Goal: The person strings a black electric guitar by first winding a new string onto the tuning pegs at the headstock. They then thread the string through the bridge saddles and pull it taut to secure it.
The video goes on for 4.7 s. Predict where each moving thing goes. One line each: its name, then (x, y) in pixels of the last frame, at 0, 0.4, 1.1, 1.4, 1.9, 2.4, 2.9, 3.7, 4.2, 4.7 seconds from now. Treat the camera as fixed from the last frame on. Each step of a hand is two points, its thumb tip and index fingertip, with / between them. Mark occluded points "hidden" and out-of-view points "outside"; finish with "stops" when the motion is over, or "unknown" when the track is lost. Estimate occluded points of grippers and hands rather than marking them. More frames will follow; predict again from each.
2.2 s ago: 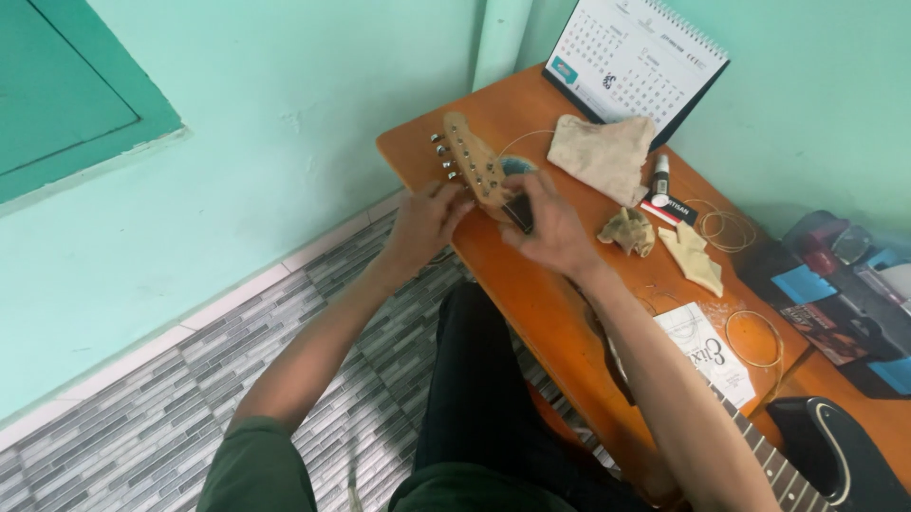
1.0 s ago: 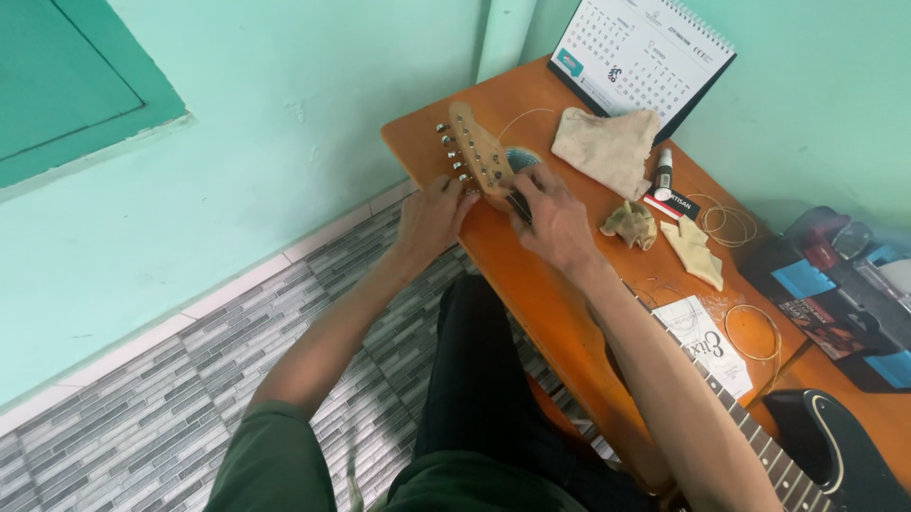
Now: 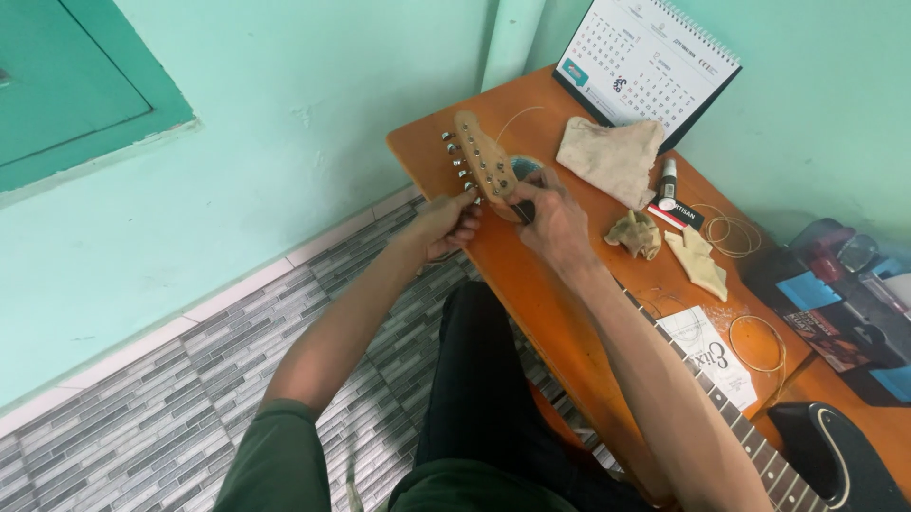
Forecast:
thin guitar string with a loose end: (510, 122) (506, 118) (508, 112) (509, 113) (507, 116) (500, 116) (488, 111) (480, 106) (479, 107) (510, 148)
left hand: (477, 189)/(481, 212) (471, 212)/(462, 197) (479, 207)/(464, 209) (480, 209)/(464, 201) (466, 211)/(463, 200) (480, 200)/(470, 219) (478, 203)/(466, 204) (475, 193)/(477, 207) (454, 148)/(455, 155) (493, 165)/(506, 144)
right hand: (525, 229)/(509, 207) (504, 246)/(505, 174) (578, 271)/(569, 227) (559, 271)/(564, 226) (515, 257)/(510, 201) (536, 241)/(512, 209) (544, 241)/(513, 208) (540, 239)/(509, 207) (514, 221)/(514, 181) (559, 144)/(544, 119)

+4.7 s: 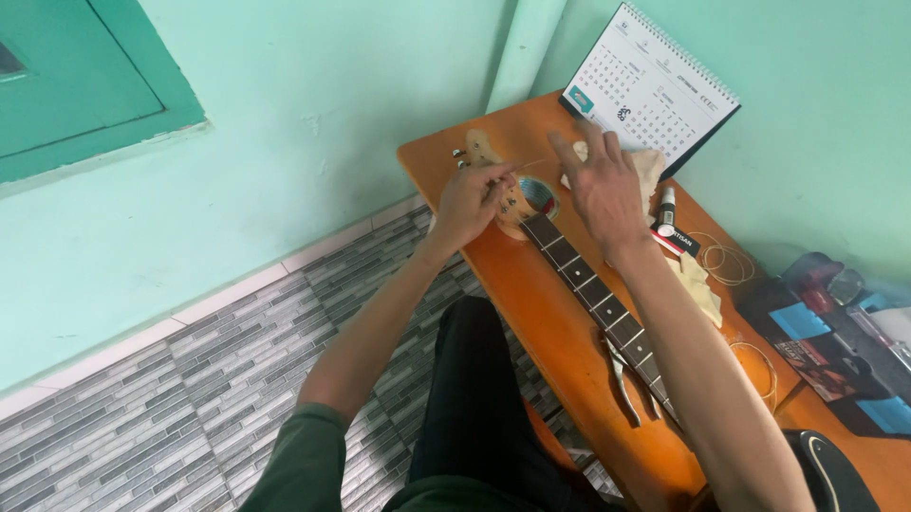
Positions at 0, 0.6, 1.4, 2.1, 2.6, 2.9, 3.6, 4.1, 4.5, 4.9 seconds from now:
thin guitar string with a loose end: (524, 166) (501, 174) (506, 172) (499, 185) (503, 181) (504, 183) (508, 182) (513, 182) (513, 180) (518, 171)
left hand: (507, 183)/(520, 163) (496, 189)/(508, 196) (481, 181)/(490, 178) (482, 196)/(485, 182) (481, 199)/(495, 186) (484, 207)/(483, 187) (499, 188)/(503, 180) (504, 181)/(508, 193) stops
right hand: (571, 166)/(558, 141) (511, 166)/(505, 166) (517, 182)/(509, 182) (514, 188)/(508, 181) (516, 189)/(513, 176) (519, 186)/(511, 173) (523, 182)/(509, 168) (535, 179)/(536, 187) (552, 181)/(539, 183) (571, 145)/(562, 146)

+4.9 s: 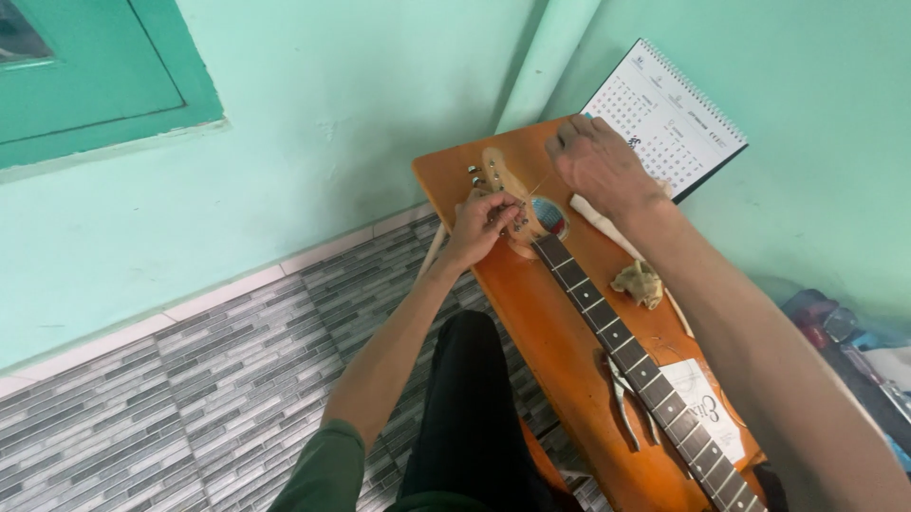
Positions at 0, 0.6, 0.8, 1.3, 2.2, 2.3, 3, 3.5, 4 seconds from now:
thin guitar string with a loose end: (535, 191) (527, 201) (524, 205) (521, 206) (535, 203) (535, 200) (531, 201) (519, 205) (516, 207)
right hand: (589, 170)/(580, 170) (533, 213)/(531, 201) (525, 214)/(522, 211) (527, 206)/(525, 199) (559, 222)/(559, 219) (577, 208)/(566, 181) (543, 203)/(540, 201) (528, 205)/(525, 198) (529, 220)/(529, 219)

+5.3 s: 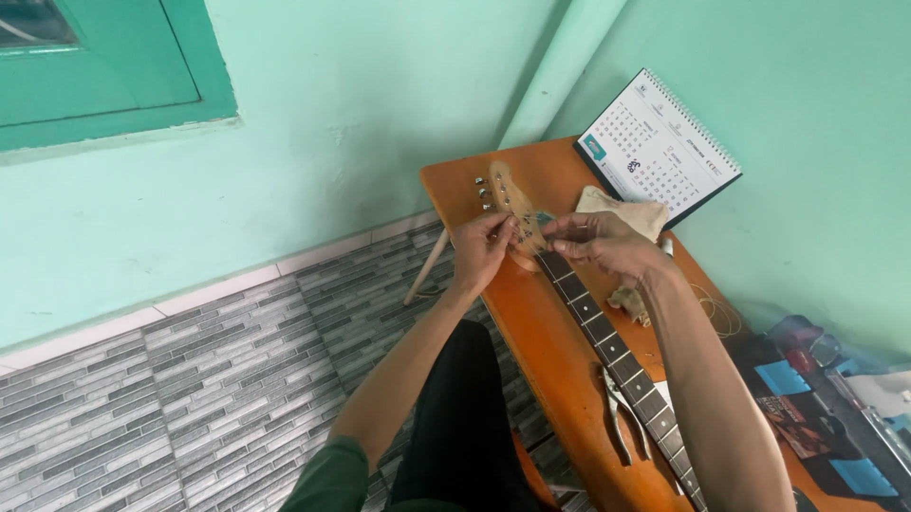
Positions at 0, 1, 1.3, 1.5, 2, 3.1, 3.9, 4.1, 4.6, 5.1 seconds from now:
left hand: (513, 219)/(521, 225) (512, 215)/(515, 222) (508, 219)/(516, 220) (509, 219)/(513, 224) (503, 224)/(511, 223) (494, 238)/(514, 216) (505, 231)/(504, 233) (509, 234)/(511, 237) (513, 225)/(501, 225) (501, 225)/(499, 195)
right hand: (548, 250)/(544, 234) (526, 224)/(531, 213) (530, 238)/(532, 233) (526, 243)/(529, 248) (519, 237)/(530, 244) (530, 226)/(520, 211) (519, 225)/(517, 221) (517, 226)/(514, 220) (522, 232)/(516, 223) (557, 229)/(556, 213)

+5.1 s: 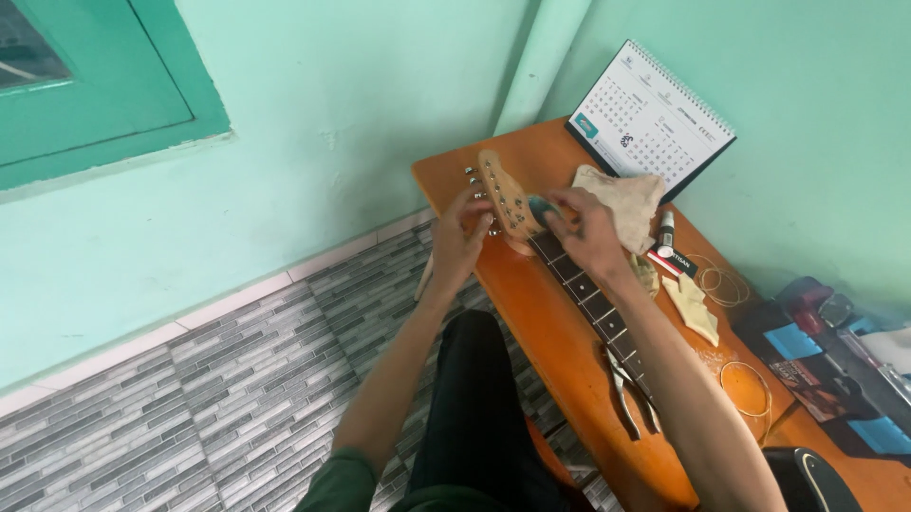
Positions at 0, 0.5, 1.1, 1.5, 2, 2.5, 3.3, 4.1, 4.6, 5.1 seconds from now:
left hand: (489, 212)/(485, 183) (517, 233)/(509, 204) (518, 232)/(505, 206) (514, 230)/(495, 198) (508, 246)/(479, 220) (602, 391)/(616, 381) (693, 437)/(709, 426) (703, 444)/(717, 429) outside outside
right hand: (545, 211)/(545, 195) (519, 228)/(511, 228) (536, 297)/(559, 220) (554, 282)/(563, 212) (551, 363)/(581, 287) outside/(702, 468) outside outside outside outside

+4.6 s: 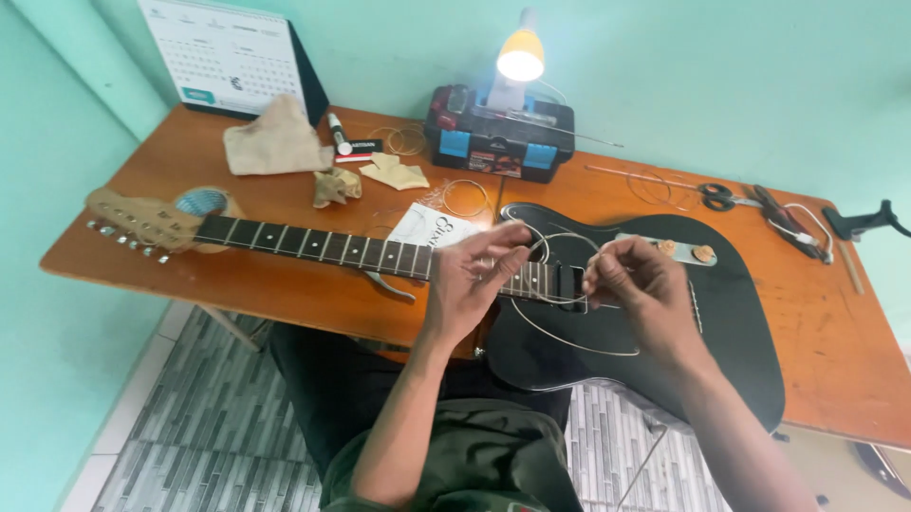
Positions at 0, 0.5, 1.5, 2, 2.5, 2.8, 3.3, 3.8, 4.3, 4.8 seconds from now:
coiled silver guitar string: (564, 267) (553, 288) (579, 290) (565, 289) (561, 266) (548, 273) (555, 302) (535, 275) (575, 262) (554, 283)
left hand: (528, 255)/(526, 233) (532, 270)/(537, 258) (546, 277)/(558, 265) (525, 292)/(557, 281) (525, 265)/(528, 245) (514, 263)/(536, 271) (526, 274)/(546, 279) (496, 257)/(505, 248) (538, 283)/(562, 255) (526, 282)/(525, 225)
right hand: (598, 257)/(591, 267) (561, 274)/(550, 264) (583, 268)/(576, 254) (583, 274)/(565, 262) (593, 273)/(584, 231) (613, 257)/(588, 261) (588, 270)/(581, 260) (571, 291)/(572, 286) (551, 333)/(552, 253) (532, 352)/(521, 304)

